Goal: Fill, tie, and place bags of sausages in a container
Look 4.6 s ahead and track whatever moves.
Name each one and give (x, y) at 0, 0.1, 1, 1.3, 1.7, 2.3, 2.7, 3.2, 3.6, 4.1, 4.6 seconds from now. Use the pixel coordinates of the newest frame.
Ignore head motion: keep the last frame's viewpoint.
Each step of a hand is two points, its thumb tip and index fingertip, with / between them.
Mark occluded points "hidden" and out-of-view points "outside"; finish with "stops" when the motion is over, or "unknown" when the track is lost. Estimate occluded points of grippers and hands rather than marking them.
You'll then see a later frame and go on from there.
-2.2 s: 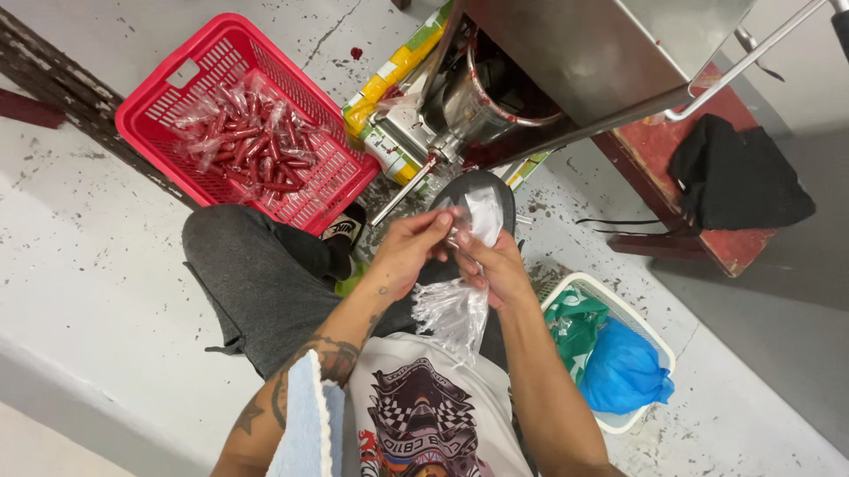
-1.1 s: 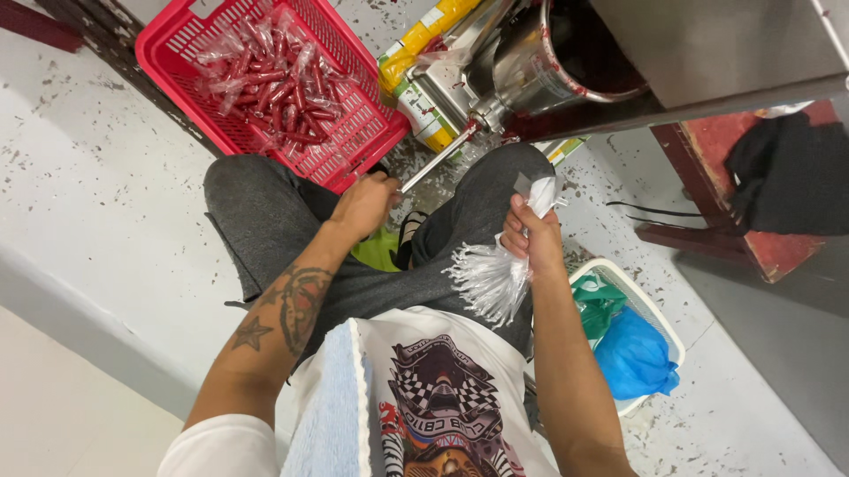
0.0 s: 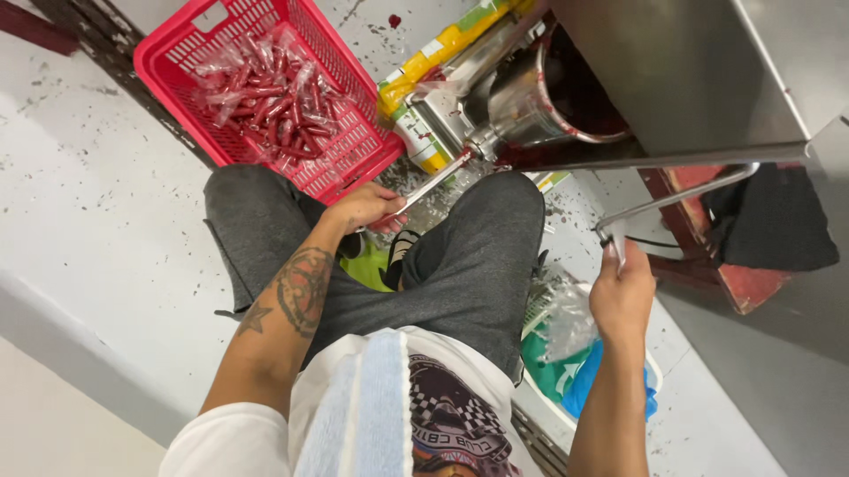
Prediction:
bundle of clear plastic casings: (584, 298) (585, 299) (622, 260) (532, 285) (489, 279) (491, 280) (499, 277) (506, 275) (504, 273) (673, 213) (585, 328)
metal crank with black grip: (616, 252) (616, 251) (681, 196) (681, 196) (681, 196) (681, 196) (681, 196) (681, 196) (681, 196) (712, 202) (623, 315)
clear plastic sausage bag: hidden hidden hidden hidden hidden (484, 229) (433, 249) (370, 211) (389, 215) (454, 159) (409, 204)
left hand: (408, 202)/(405, 204) (407, 204)/(403, 204) (399, 216)/(403, 205) (369, 182)/(353, 146) (492, 236)/(477, 230) (477, 212)/(483, 203) (421, 229)/(402, 219) (370, 211)/(370, 203) (389, 223)/(392, 211) (452, 138)/(453, 171) (434, 186)/(434, 193)
right hand: (610, 247)/(610, 243) (610, 250)/(610, 247) (659, 228)/(652, 213) (543, 219)/(526, 221) (463, 259)/(480, 241) (488, 245)/(487, 262) (508, 222)/(508, 243) (512, 217)/(514, 237) (512, 217)/(514, 238) (687, 184)/(700, 184) (612, 303)/(626, 290)

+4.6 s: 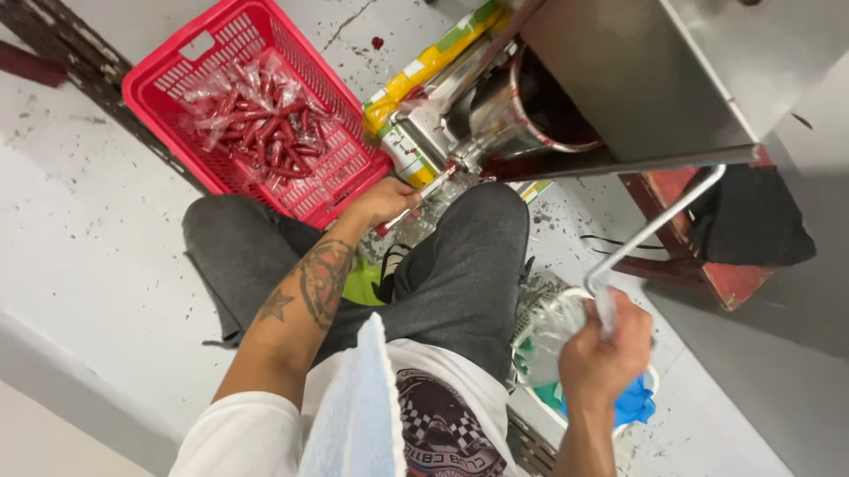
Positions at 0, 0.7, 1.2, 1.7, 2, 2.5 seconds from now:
bundle of clear plastic casings: (573, 329) (667, 357) (531, 330) (468, 290) (480, 286) (482, 277)
metal crank with black grip: (608, 313) (738, 357) (616, 226) stops
clear plastic sausage bag: (398, 217) (369, 238) (377, 236) hidden hidden hidden
left hand: (421, 199)/(422, 206) (395, 220)/(395, 227) (389, 230)/(395, 229) (480, 270)/(469, 247) (473, 246)/(467, 216) (429, 224)/(421, 223)
right hand: (598, 303)/(609, 289) (701, 359)/(701, 300) (540, 282)/(556, 254) (495, 240)/(461, 246) (473, 255)/(477, 263) (500, 231)/(491, 241)

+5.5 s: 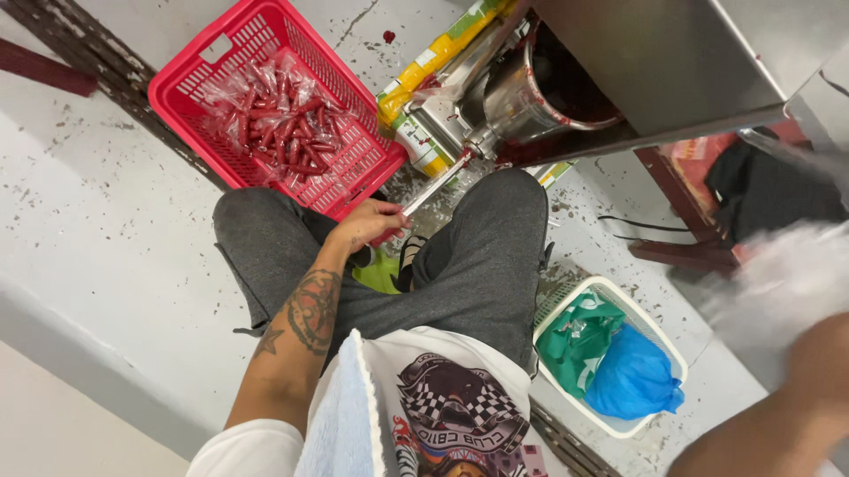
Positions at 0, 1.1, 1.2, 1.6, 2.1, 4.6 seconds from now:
bundle of clear plastic casings: (789, 285) (491, 292) (495, 289) (484, 284) (504, 270) (728, 236)
clear plastic sausage bag: hidden hidden hidden (461, 272) (384, 227) (382, 237)
left hand: (409, 219)/(410, 216) (487, 249)/(482, 231) (487, 241)/(481, 226) (480, 243)/(483, 240) (381, 234)/(379, 223) (401, 228)/(409, 231)
right hand: (791, 311)/(799, 299) (492, 242)/(488, 252) (489, 250)/(493, 261) (474, 254)/(483, 248) (508, 220)/(520, 233) (781, 208)/(782, 167)

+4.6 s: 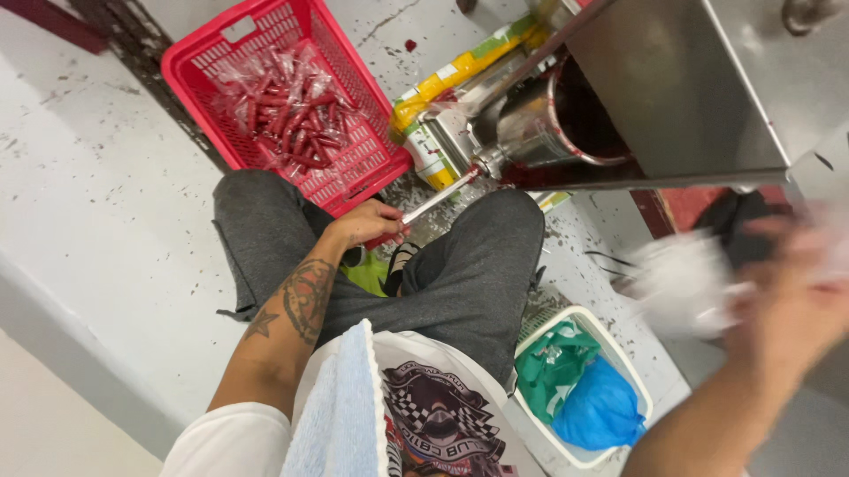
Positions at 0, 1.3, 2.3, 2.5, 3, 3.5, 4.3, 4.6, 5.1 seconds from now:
bundle of clear plastic casings: (716, 278) (506, 289) (506, 279) (507, 279) (786, 250) (596, 285) (583, 303) (586, 294) (498, 291)
metal crank with black grip: (621, 258) (621, 258) (621, 258) (621, 258) (621, 258) (635, 241) (615, 262) (650, 230) (650, 230)
clear plastic sausage bag: hidden hidden (374, 216) (376, 223) (467, 173) (405, 220) (387, 235) (392, 229) hidden
left hand: (402, 230)/(409, 234) (501, 239)/(494, 210) (365, 221)/(368, 211) (374, 225)/(378, 216) (470, 170)/(455, 188) (417, 210)/(417, 213) (410, 221)/(409, 223) (404, 226)/(406, 220) (480, 258)/(463, 228)
right hand: (769, 258)/(772, 220) (498, 252)/(504, 258) (515, 224)/(514, 252) (516, 223)/(515, 256) (807, 226)/(810, 216) (621, 243)/(625, 233) (605, 250)/(602, 259) (609, 251)/(606, 255) (533, 244)/(489, 254)

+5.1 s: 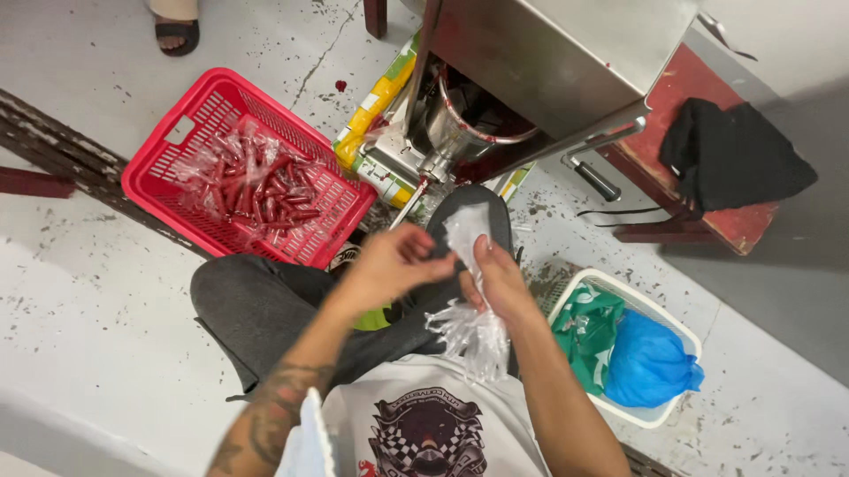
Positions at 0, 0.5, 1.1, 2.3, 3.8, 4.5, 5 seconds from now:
bundle of clear plastic casings: (474, 291) (469, 291) (490, 281) (561, 270) (555, 286) (468, 298) (456, 292)
metal crank with black grip: (597, 182) (597, 182) (597, 182) (578, 257) (568, 255) (593, 192) (593, 192)
clear plastic sausage bag: hidden hidden (369, 292) (383, 235) (370, 263) hidden hidden
left hand: (445, 266)/(424, 243) (448, 248)/(437, 227) (369, 273)/(362, 258) (390, 242)/(383, 244) (382, 254)/(384, 244) (455, 248)/(447, 243) (426, 241)/(427, 235)
right hand: (488, 236)/(455, 259) (448, 267)/(457, 267) (480, 231)/(477, 238) (576, 264)/(577, 247) (559, 267)/(564, 243) (442, 275)/(459, 252) (446, 257)/(450, 263)

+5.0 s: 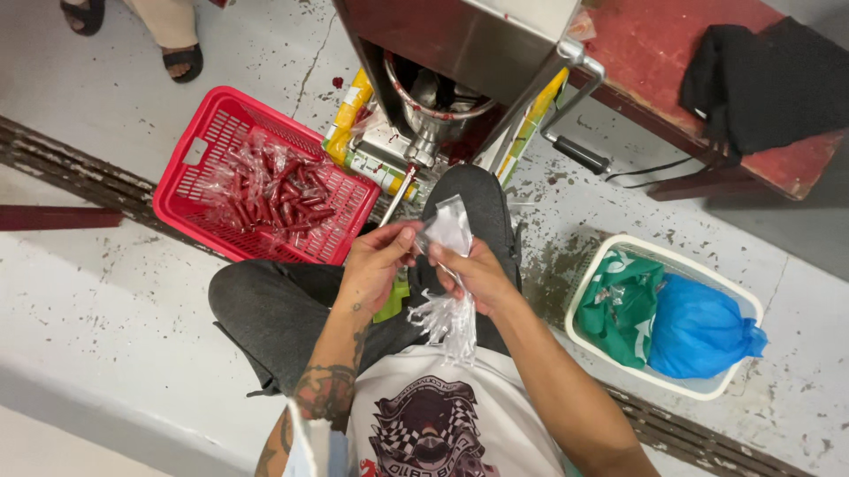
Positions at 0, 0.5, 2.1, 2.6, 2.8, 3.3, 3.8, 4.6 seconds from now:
bundle of clear plastic casings: (448, 281) (480, 255) hidden hidden hidden (561, 321) (451, 301) (453, 290)
metal crank with black grip: (581, 155) (581, 155) hidden hidden hidden (588, 264) (567, 201) (567, 201)
clear plastic sausage bag: (422, 241) (363, 260) (390, 233) (368, 261) (367, 265) (371, 261) hidden hidden
left hand: (412, 232)/(414, 226) (357, 263)/(354, 257) (399, 216)/(402, 214) (383, 237)/(386, 243) (381, 239)/(385, 245) (382, 253)/(390, 251) (435, 252)/(425, 238) (414, 237)/(419, 231)
right hand: (432, 247)/(438, 252) (474, 204)/(480, 220) unknown

